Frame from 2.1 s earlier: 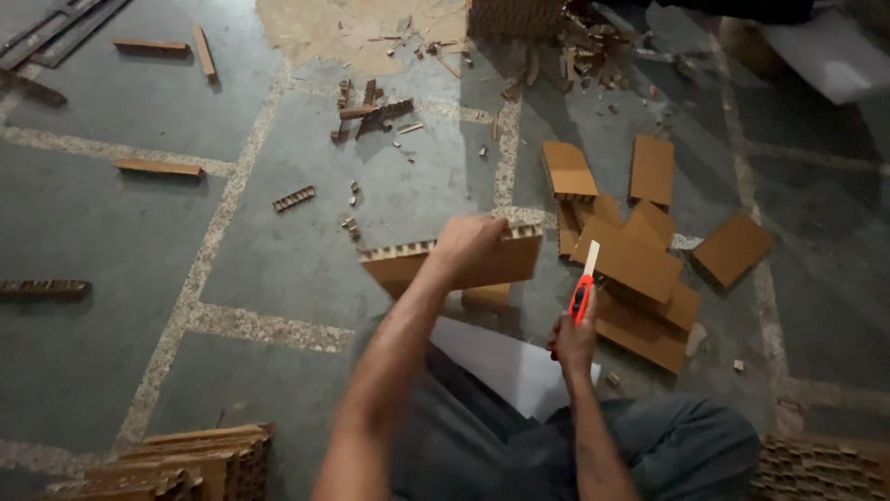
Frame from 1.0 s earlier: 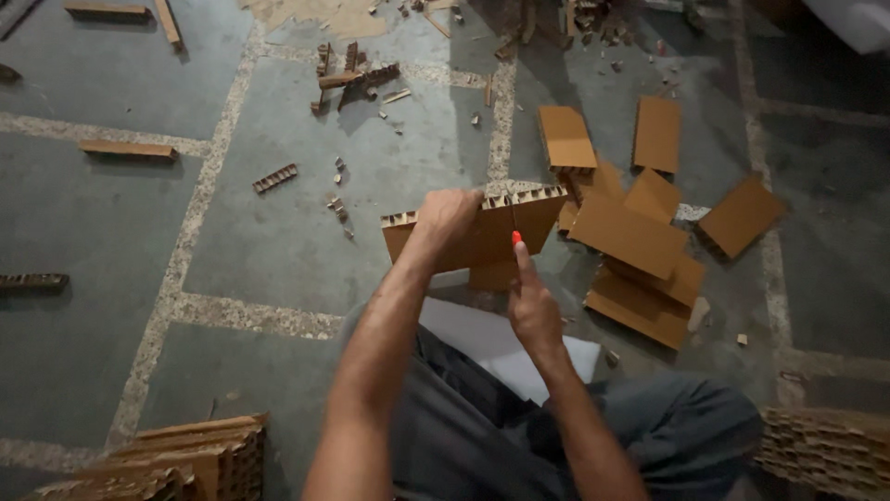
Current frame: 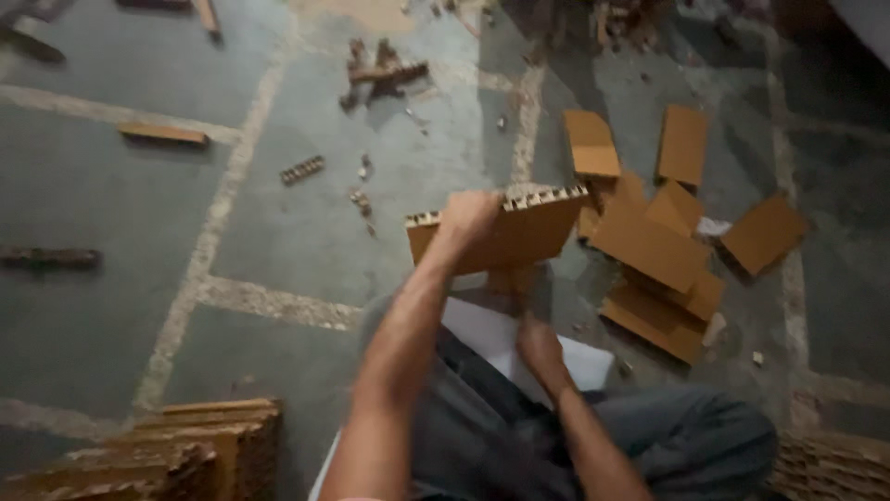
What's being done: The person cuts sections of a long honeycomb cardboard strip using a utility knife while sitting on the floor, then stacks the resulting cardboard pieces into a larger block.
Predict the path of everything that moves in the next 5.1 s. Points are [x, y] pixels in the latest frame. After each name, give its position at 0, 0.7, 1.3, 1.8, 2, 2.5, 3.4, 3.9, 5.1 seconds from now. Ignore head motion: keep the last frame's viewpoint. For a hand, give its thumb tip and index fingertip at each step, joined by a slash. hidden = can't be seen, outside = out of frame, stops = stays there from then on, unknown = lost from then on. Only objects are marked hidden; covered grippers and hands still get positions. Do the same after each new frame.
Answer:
red utility knife: [527, 261] [516, 285] [552, 284] [553, 287] [516, 280] [504, 268] [513, 325] [517, 361] [521, 348]
honeycomb cardboard strip: [496, 232] [415, 252] [474, 260] [488, 255] [489, 259] [489, 257] [463, 269] [455, 262] [427, 258]
left hand: [492, 217]/[492, 212] [404, 252]/[396, 224] [445, 242]/[448, 231] [456, 240]/[459, 232] [460, 248]/[464, 232] [461, 241]/[467, 230] [455, 246]/[458, 235] [448, 275]/[432, 249] [411, 248]/[400, 236]
right hand: [518, 321]/[524, 296] [512, 305]/[518, 271] [537, 307]/[558, 275] [538, 313]/[563, 280] [510, 316]/[523, 277] [501, 307]/[507, 265] [509, 353]/[518, 314] [512, 372]/[524, 338] [498, 293]/[501, 270]

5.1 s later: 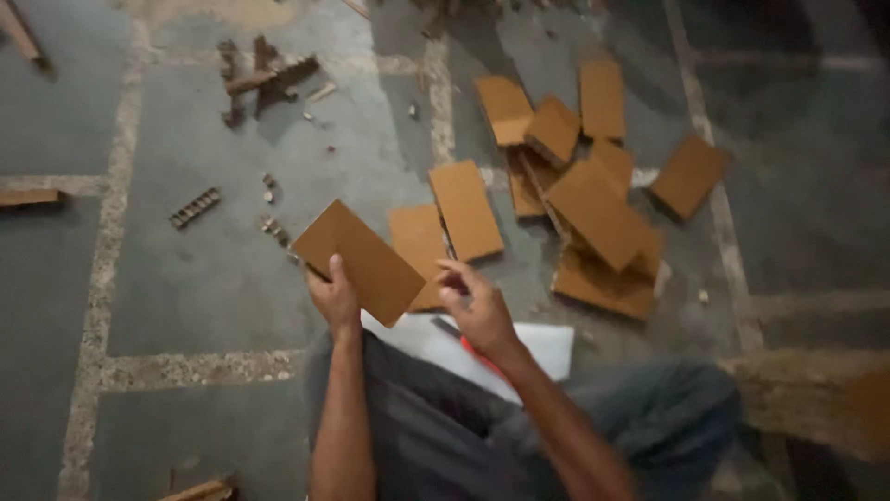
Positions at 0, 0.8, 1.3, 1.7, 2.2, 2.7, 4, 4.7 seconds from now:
honeycomb cardboard strip: [357, 262] [355, 250] [298, 238] stops
stack of honeycomb cardboard pieces: hidden hidden [414, 243] [406, 245] [410, 247] [413, 247] [402, 245] [440, 232]
brown cardboard piece: [419, 250] [422, 259] [395, 236] hidden hidden hidden hidden hidden
brown cardboard piece: [466, 210] [469, 195] [425, 242] hidden hidden hidden hidden hidden
brown cardboard piece: [598, 214] [598, 214] [598, 214] [587, 214] [621, 214] [641, 173] [540, 311] hidden
brown cardboard piece: [609, 167] [609, 167] [609, 167] [609, 167] [597, 233] [612, 173] hidden hidden
brown cardboard piece: [642, 255] [642, 255] [642, 255] [642, 255] [642, 255] [642, 255] [559, 299] hidden
brown cardboard piece: [604, 285] [604, 285] [604, 285] [604, 285] [604, 285] [604, 285] [565, 287] hidden
left hand: [336, 256]/[320, 246] [413, 240]/[411, 232] [422, 235]/[375, 204] [426, 260]/[389, 213] [426, 261]/[393, 215] [429, 264]/[396, 216] [416, 258]/[381, 220] [438, 231]/[395, 193]
right hand: [445, 291]/[442, 263] [472, 242]/[488, 200] [438, 282]/[437, 285] [593, 229]/[623, 191] [645, 241]/[661, 214] [641, 191]/[662, 181] [580, 338]/[575, 265] [477, 243]/[479, 226]

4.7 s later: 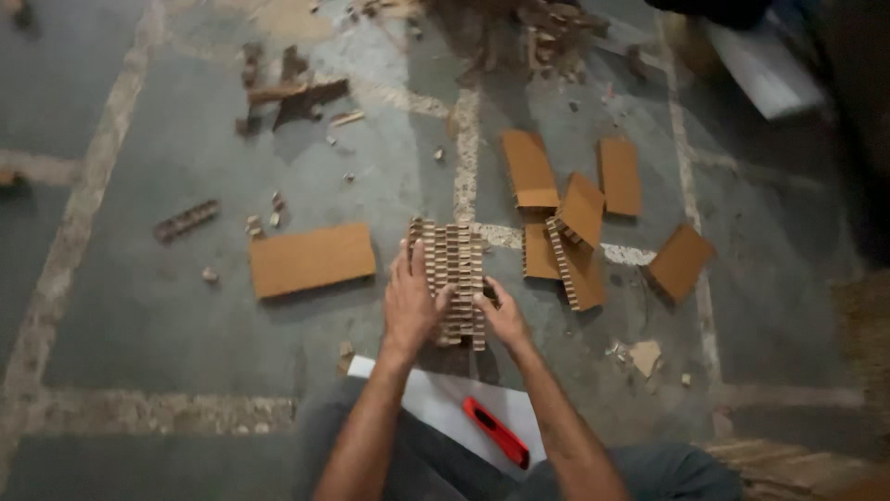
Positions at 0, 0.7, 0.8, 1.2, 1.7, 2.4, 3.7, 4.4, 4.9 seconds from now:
brown cardboard piece: [580, 210] [579, 191] [581, 190] [583, 254] [662, 194] [624, 303] [490, 251] [490, 251] hidden
brown cardboard piece: [580, 269] [580, 269] [580, 269] [580, 269] [657, 172] hidden hidden hidden hidden
brown cardboard piece: [679, 262] [679, 262] [679, 262] [679, 262] [679, 262] [679, 262] [671, 288] [602, 258] [496, 275]
left hand: [452, 286]/[416, 239] [483, 294]/[454, 238] [483, 294]/[453, 240] [481, 300]/[451, 244] [481, 299]/[451, 246] [482, 299]/[453, 243] [484, 297]/[454, 241] stops
right hand: [479, 297]/[481, 279] [563, 214]/[582, 206] [563, 217]/[590, 209] [587, 281]/[594, 263] [651, 223]/[674, 201] [630, 319]/[640, 272] [683, 296]/[702, 270] [602, 273]/[605, 271] [510, 275]/[519, 255]

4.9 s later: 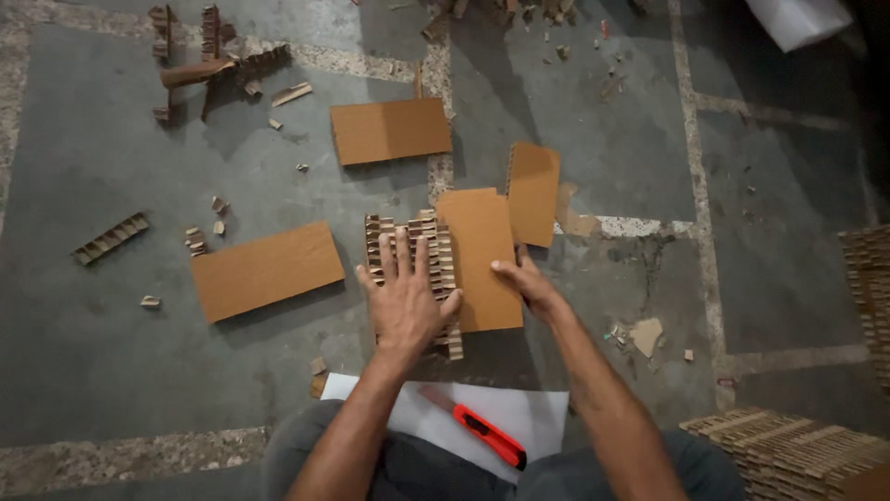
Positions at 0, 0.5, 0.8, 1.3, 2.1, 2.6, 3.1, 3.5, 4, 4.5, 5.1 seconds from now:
stack of honeycomb cardboard pieces: [413, 284] [438, 277] [441, 278] [442, 275] [435, 267] [430, 286] [432, 293] [429, 299] [454, 303] [450, 304] [477, 288]
brown cardboard piece: [534, 193] [534, 193] [534, 193] [515, 157] [369, 138] [587, 209] [545, 341] [514, 334] [501, 325] hidden hidden
brown cardboard piece: [391, 131] [391, 131] [391, 131] [391, 131] [369, 106] [632, 206] hidden hidden hidden hidden hidden
left hand: [459, 296]/[420, 237] [461, 280]/[417, 232] [461, 286]/[420, 235] [463, 286]/[425, 235] [455, 279]/[423, 228] [443, 280]/[405, 231] [445, 290]/[410, 241] [445, 295]/[415, 244] [443, 290]/[409, 241] [400, 278]/[351, 237] [414, 338]/[366, 288]
right hand: [497, 266]/[507, 239] [491, 293]/[517, 260] [535, 242]/[539, 237] [517, 192]/[564, 164] [404, 153]/[400, 96] [602, 235]/[629, 209] [559, 350]/[560, 343] [527, 341]/[573, 297] [506, 325]/[551, 279] [537, 307]/[539, 290] [529, 334]/[547, 291]

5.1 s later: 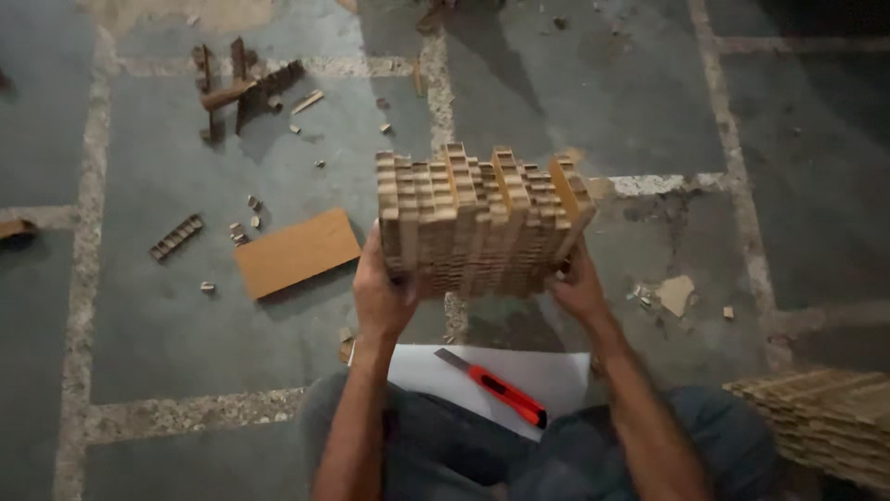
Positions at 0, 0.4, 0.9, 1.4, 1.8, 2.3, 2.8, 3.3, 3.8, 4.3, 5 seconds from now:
stack of honeycomb cardboard pieces: [480, 225] [487, 237] [474, 254] [484, 259] [481, 232] [490, 237] [482, 251] [487, 229] [492, 240] [469, 245] [468, 253]
left hand: [423, 265]/[376, 222] [435, 284]/[392, 233] [410, 276]/[393, 250] [415, 265]/[411, 261] [419, 286]/[398, 244] [431, 286]/[401, 252] [422, 271]/[407, 261] [424, 283]/[392, 243] [432, 283]/[397, 240] [419, 270]/[395, 265] [412, 272]/[400, 266]
right hand: [539, 270]/[555, 231] [522, 280]/[534, 259] [538, 265]/[551, 238] [534, 261]/[537, 260] [535, 271]/[551, 236] [532, 278]/[550, 250] [538, 263]/[544, 248] [537, 270]/[548, 243] [531, 273]/[533, 257] [522, 264]/[535, 262] [523, 276]/[544, 253]

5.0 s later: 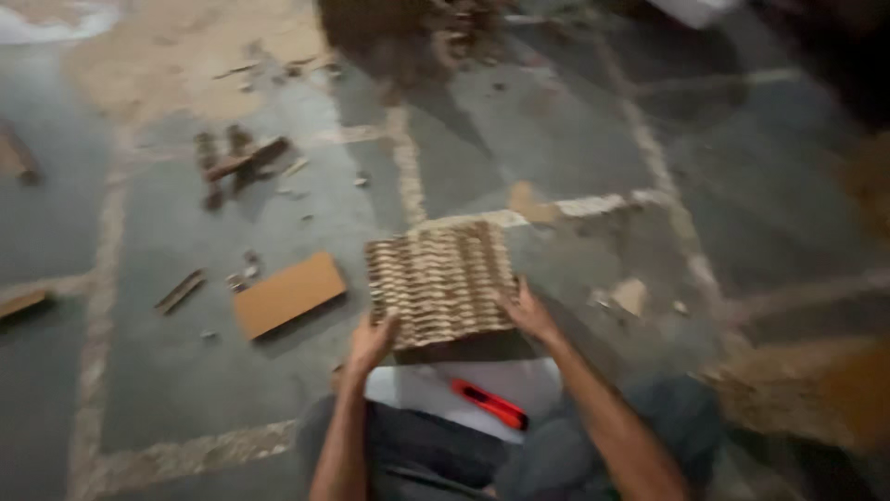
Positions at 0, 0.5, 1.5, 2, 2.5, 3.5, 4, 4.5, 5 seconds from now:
stack of honeycomb cardboard pieces: [442, 284] [797, 261] outside outside outside outside outside outside outside
left hand: [394, 309]/[382, 307] [588, 288]/[606, 287] [772, 364]/[782, 370] [778, 365]/[786, 374] [778, 362]/[783, 364] [782, 377]/[790, 361] [785, 383]/[783, 354] [783, 407]/[785, 362] [775, 423]/[807, 375]
right hand: [495, 294]/[511, 272] outside outside outside outside [856, 499]/[862, 491] [762, 427]/[788, 425] [774, 422]/[808, 432] [768, 415]/[791, 419]

